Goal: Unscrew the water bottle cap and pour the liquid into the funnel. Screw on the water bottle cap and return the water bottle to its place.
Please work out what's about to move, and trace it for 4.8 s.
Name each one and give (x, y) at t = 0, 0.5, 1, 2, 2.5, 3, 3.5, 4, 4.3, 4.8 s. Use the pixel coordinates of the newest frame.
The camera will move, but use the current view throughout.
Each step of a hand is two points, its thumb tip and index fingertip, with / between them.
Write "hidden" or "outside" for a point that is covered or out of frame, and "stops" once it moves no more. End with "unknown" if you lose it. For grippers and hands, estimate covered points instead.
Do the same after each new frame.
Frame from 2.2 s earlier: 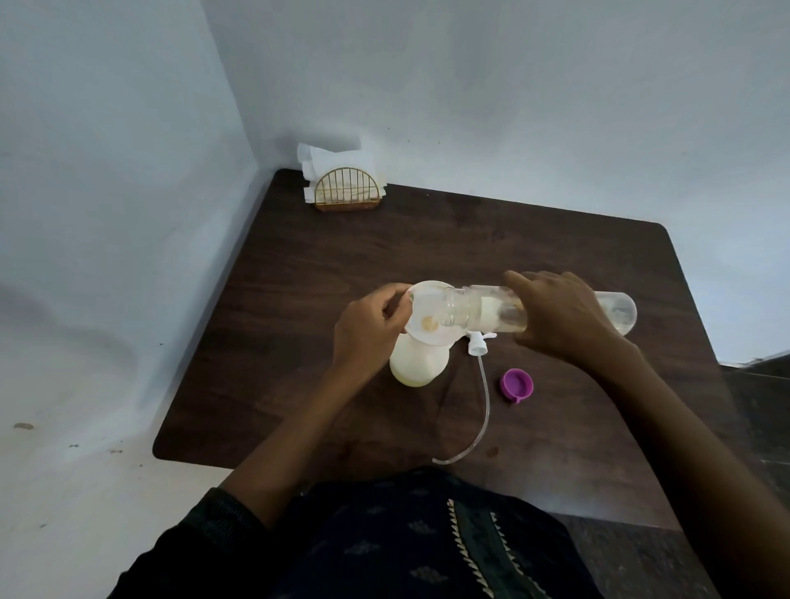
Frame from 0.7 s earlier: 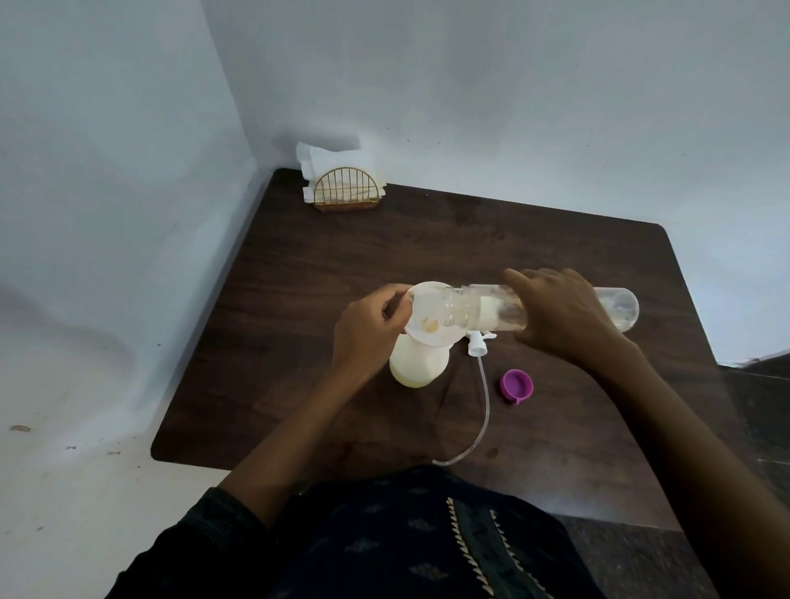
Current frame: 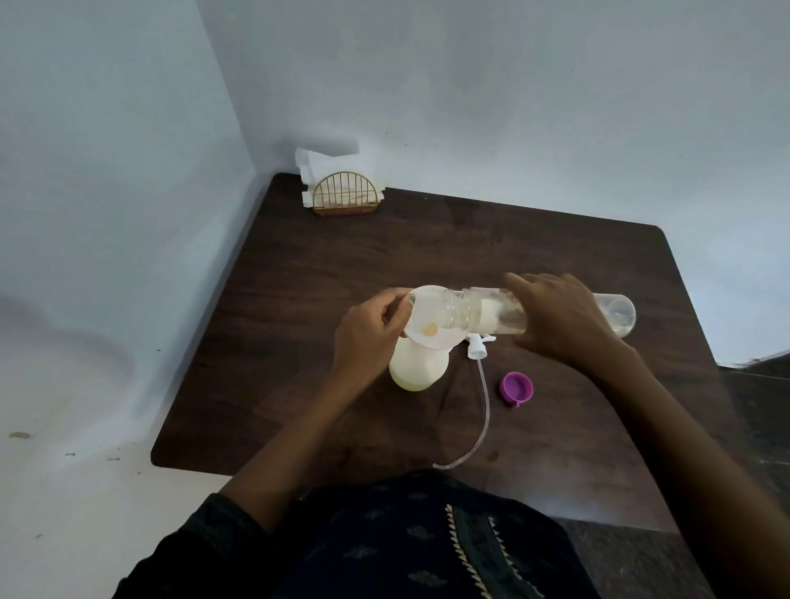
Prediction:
clear water bottle: (533, 312) (503, 314) (539, 291) (489, 185) (484, 185) (486, 176) (461, 179) (465, 198) (463, 192) (452, 194)
purple bottle cap: (516, 388) (516, 388) (516, 388) (516, 388) (519, 367) outside (513, 49) (514, 89) (516, 73) (495, 83)
left hand: (405, 296)/(411, 291) (407, 295)/(413, 302) (406, 251)/(403, 240) (533, 161)/(506, 128) (526, 159)/(500, 132) (537, 139)/(504, 101) (521, 138)/(482, 100) (516, 170)/(489, 126) (509, 159)/(479, 119) (497, 162)/(469, 117)
right hand: (506, 323)/(504, 290) (486, 345)/(496, 310) (499, 295)/(513, 277) (486, 391)/(505, 339) (509, 369)/(515, 355) outside (492, 99)/(500, 40) (482, 134)/(491, 81) (512, 135)/(474, 77) (467, 39)/(491, 69)

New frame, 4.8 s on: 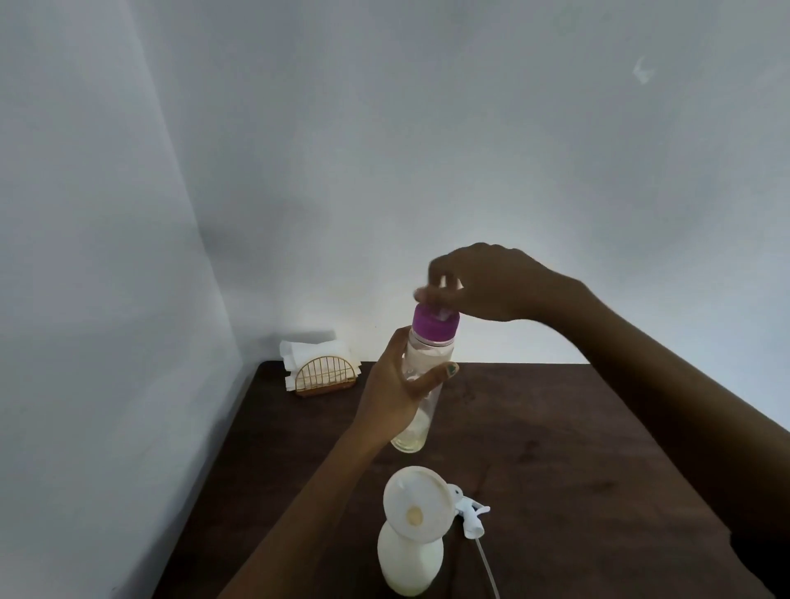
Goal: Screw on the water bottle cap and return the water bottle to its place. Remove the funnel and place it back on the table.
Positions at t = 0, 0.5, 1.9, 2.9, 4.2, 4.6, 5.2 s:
clear water bottle: (422, 385) (419, 388) (412, 404) (383, 350) stops
purple bottle cap: (436, 321) (429, 328) (418, 345) (380, 315) (386, 313) stops
left hand: (453, 359)/(425, 325) (449, 364)/(422, 331) (443, 387)/(418, 355) (405, 367)/(369, 351) (391, 544)/(383, 496) (418, 562)/(393, 523) (424, 561)/(397, 523)
right hand: (412, 292)/(433, 300) (434, 328)/(405, 321) (406, 376)/(402, 330) (371, 331)/(381, 306) (440, 461)/(433, 447) (436, 485)/(426, 483) (446, 489)/(433, 498)

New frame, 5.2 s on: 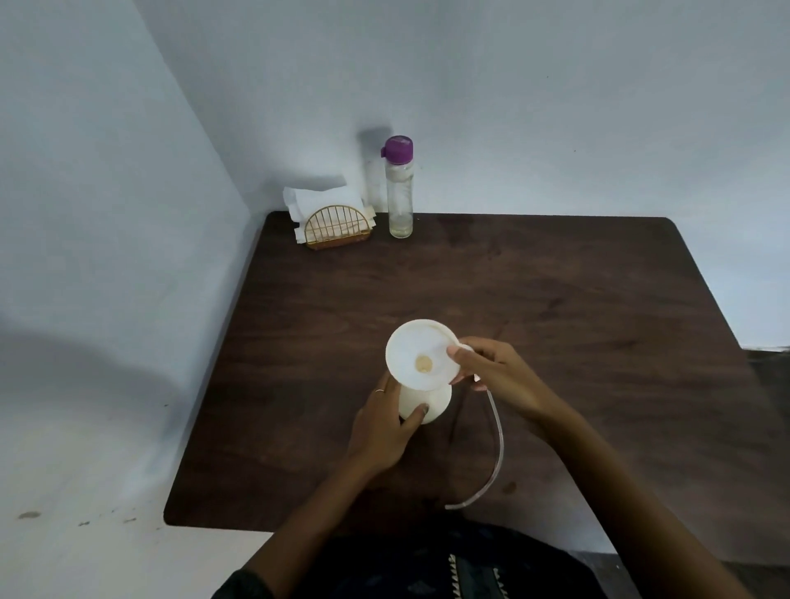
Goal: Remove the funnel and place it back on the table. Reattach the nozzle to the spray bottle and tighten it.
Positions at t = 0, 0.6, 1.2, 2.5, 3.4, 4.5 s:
white funnel: (423, 354) (425, 354) (443, 329) (457, 222) (474, 222) (474, 222)
white spray nozzle with tube: (479, 380) (479, 380) (479, 380) (479, 380) (478, 365) (516, 290)
left hand: (426, 401)/(403, 369) (428, 401)/(403, 362) (424, 399)/(401, 352) (457, 235)/(431, 224) (385, 373)/(388, 358) (496, 488)/(495, 497)
right hand: (450, 345)/(436, 353) (457, 345)/(442, 355) (479, 323)/(460, 338) (456, 236)/(478, 204) (475, 360)/(499, 346) (518, 305)/(536, 288)

